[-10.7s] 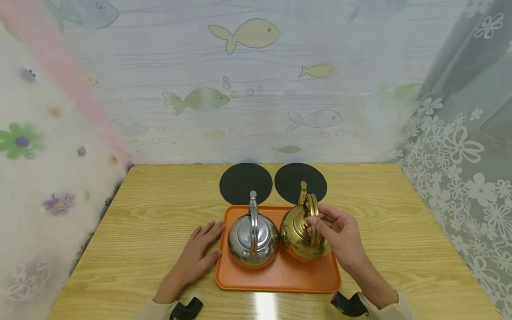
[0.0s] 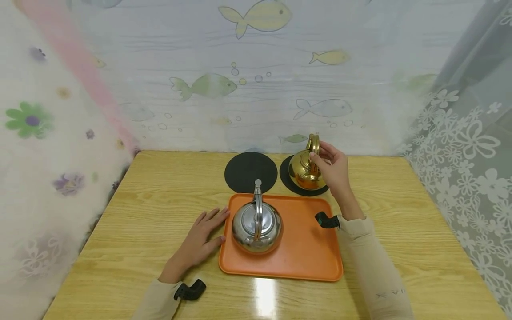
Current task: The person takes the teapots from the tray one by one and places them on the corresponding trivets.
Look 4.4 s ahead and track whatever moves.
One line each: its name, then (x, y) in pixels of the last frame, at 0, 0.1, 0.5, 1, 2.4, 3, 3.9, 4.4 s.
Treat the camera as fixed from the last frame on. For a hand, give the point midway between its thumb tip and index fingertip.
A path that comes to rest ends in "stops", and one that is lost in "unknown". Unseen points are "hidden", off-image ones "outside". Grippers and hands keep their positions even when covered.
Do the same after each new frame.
right hand: (312, 148) (312, 149) (307, 160) (293, 178) (273, 213) (264, 215) (254, 209) (249, 210)

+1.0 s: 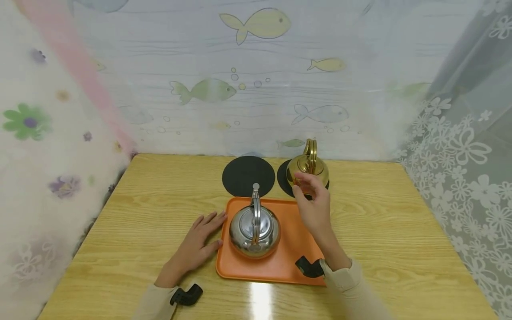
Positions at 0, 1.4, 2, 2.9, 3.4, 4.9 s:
right hand: (292, 181) (272, 217) (262, 219) (253, 213) (247, 214) (245, 217)

